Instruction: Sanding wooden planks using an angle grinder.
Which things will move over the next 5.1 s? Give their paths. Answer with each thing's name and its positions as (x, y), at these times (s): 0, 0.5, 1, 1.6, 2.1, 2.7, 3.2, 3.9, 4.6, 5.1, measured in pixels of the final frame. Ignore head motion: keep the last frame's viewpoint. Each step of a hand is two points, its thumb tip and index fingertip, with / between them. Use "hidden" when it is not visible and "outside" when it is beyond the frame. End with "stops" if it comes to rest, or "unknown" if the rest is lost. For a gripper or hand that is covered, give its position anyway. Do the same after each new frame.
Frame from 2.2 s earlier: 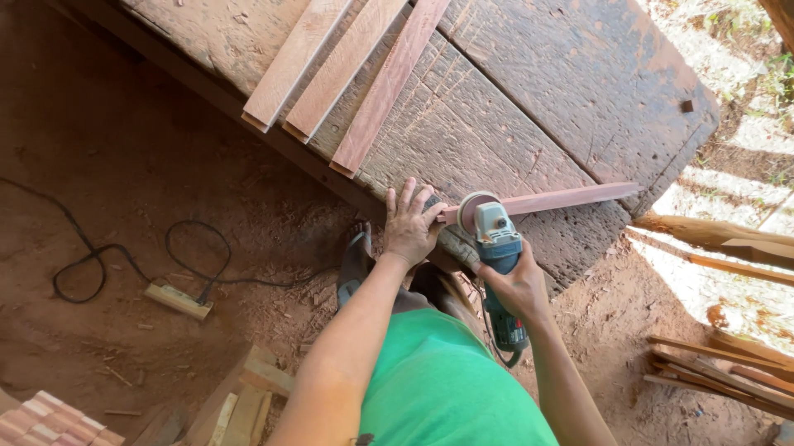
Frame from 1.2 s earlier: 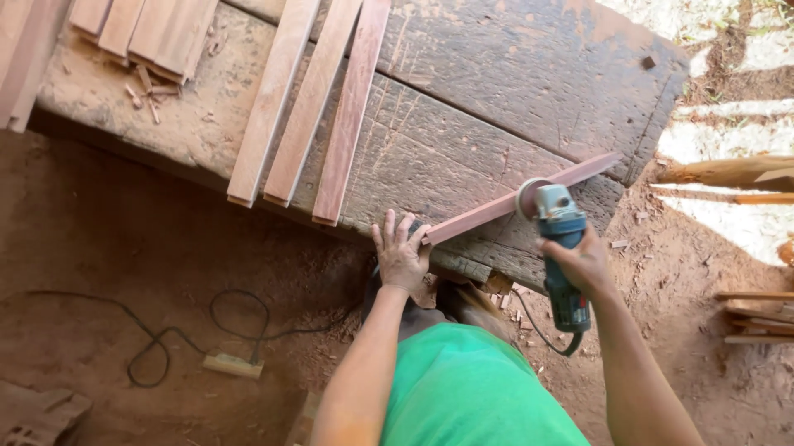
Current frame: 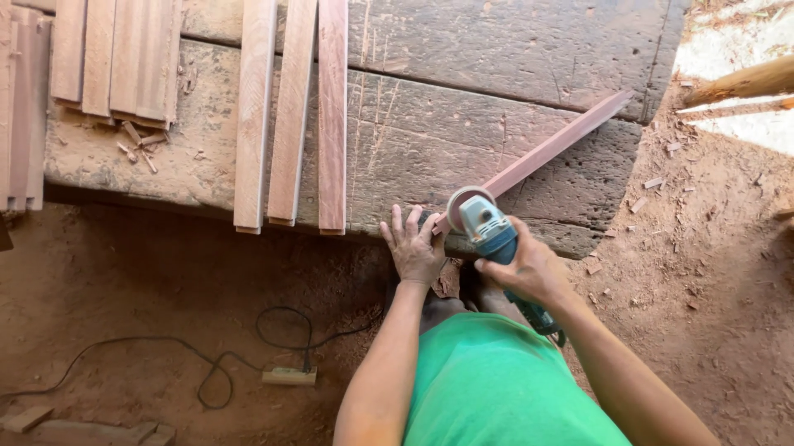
blue angle grinder: (499, 248) (529, 230) (620, 189) (710, 178) (671, 258) (645, 236) (638, 169) (560, 192) (493, 229) (526, 210)
reddish wooden plank: (531, 162) (532, 167) (524, 174) (516, 177) (536, 161) (516, 177) (503, 172) (504, 169) (509, 166) (502, 168)
left hand: (444, 233)/(437, 216) (442, 236)/(436, 218) (439, 236)/(434, 217) (441, 237)/(429, 216) (455, 220)/(446, 203) (448, 245)/(439, 219) (426, 231)/(410, 200) (424, 232)/(417, 205) stops
right hand: (476, 266)/(499, 222) (502, 244)/(529, 205) (596, 196)/(625, 166) (688, 174)/(705, 168) (653, 255)/(668, 254) (625, 238)/(645, 220) (616, 172)/(635, 156) (528, 203)/(552, 172) (469, 250)/(487, 206) (494, 226)/(516, 190)

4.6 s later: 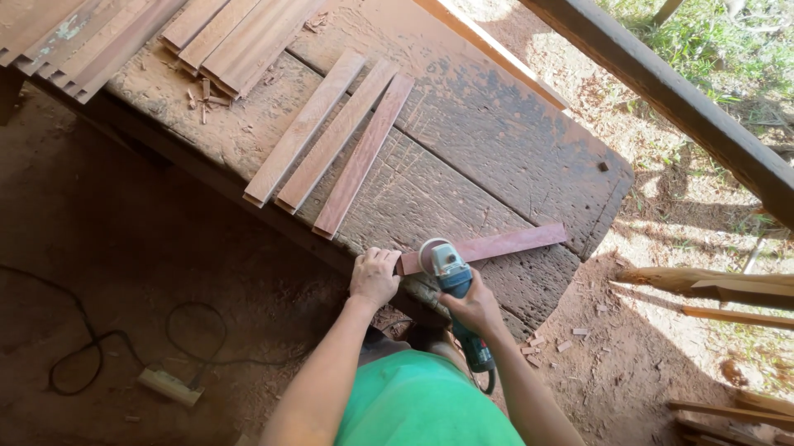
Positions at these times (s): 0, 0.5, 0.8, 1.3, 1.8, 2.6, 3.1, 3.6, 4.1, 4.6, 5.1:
blue angle grinder: (457, 290) (487, 286) (511, 285) (559, 279) (593, 282) (552, 283) (510, 287) (500, 277) (554, 265) (621, 296) (577, 372)
reddish wooden plank: (484, 249) (478, 248) (475, 249) (477, 248) (482, 249) (476, 253) (473, 253) (474, 251) (468, 248) (452, 248) (479, 241)
left hand: (396, 276)/(399, 253) (394, 276)/(396, 252) (392, 276)/(395, 253) (390, 276)/(393, 249) (391, 269)/(393, 245) (387, 275)/(389, 251) (387, 277)/(389, 253) (385, 276)/(386, 252) (382, 274)/(384, 250) (366, 276)/(369, 251) (423, 261)/(427, 231)
right hand: (432, 297)/(457, 271) (458, 287)/(484, 268) (486, 286)/(509, 271) (533, 275)/(553, 268) (578, 272)/(591, 273) (537, 280)/(558, 272) (495, 294)/(516, 276) (487, 287)/(508, 270) (540, 269)/(557, 263) (608, 283)/(615, 292) (570, 362)/(577, 367)

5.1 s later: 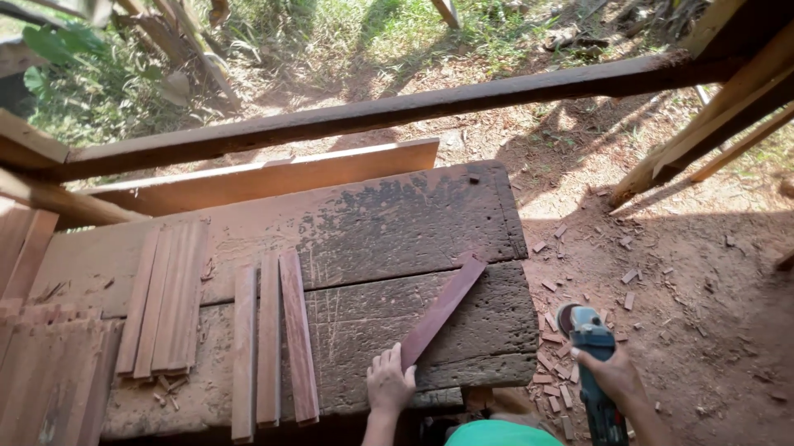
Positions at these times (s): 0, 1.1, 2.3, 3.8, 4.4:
blue angle grinder: (594, 357) (601, 353) (506, 308) (524, 296) (530, 294)
reddish wooden plank: (439, 313) (448, 319) (448, 325) stops
left hand: (413, 369)/(395, 345) (455, 326)/(439, 305) (403, 398)/(392, 370) stops
right hand: (578, 356)/(594, 350) (581, 357)/(599, 347) (483, 323)/(503, 300) (501, 310)/(517, 291) (514, 300)/(527, 277)

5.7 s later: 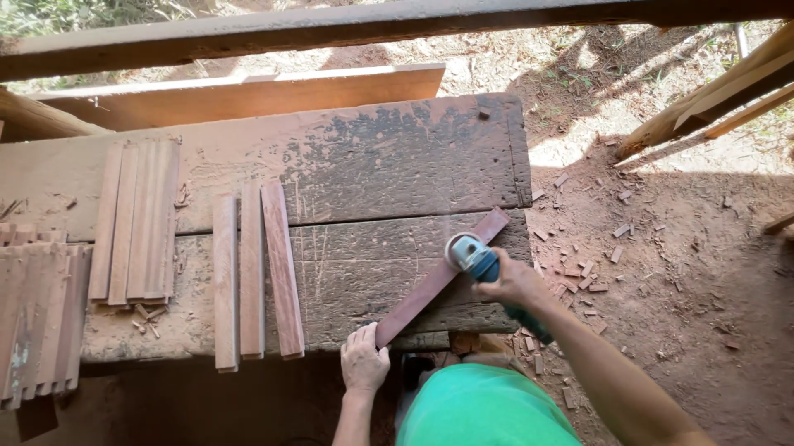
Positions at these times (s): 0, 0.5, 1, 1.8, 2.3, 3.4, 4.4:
blue angle grinder: (489, 273) (559, 235) (526, 252) (447, 314) (526, 254) (464, 304) (438, 331)
left hand: (384, 349)/(373, 324) (382, 349)/(371, 324) (384, 348)/(371, 324) (388, 348)/(375, 324) (392, 352)/(380, 324) (398, 355)/(380, 336) (400, 357)/(381, 339)
right hand: (479, 291)/(488, 258) (538, 239)/(556, 224) (510, 261)/(529, 235) (452, 332)/(447, 293) (501, 271)/(514, 244) (447, 329)/(459, 292) (421, 359)/(431, 314)

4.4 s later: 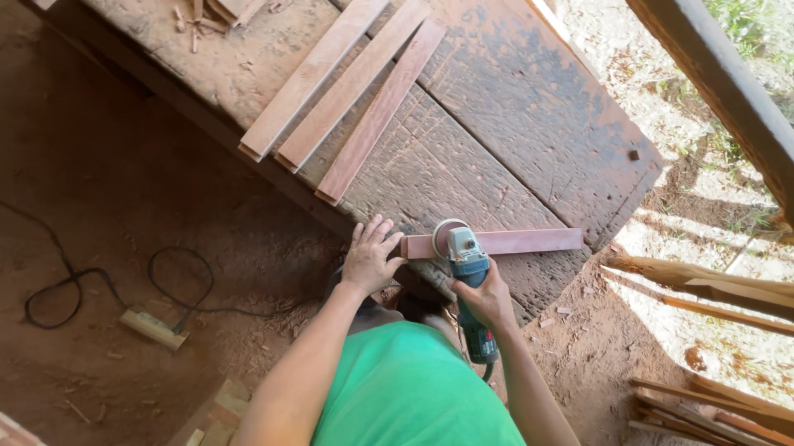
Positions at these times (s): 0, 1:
blue angle grinder: (470, 278) (568, 286)
right hand: (441, 285)/(470, 259) (538, 277)/(556, 281)

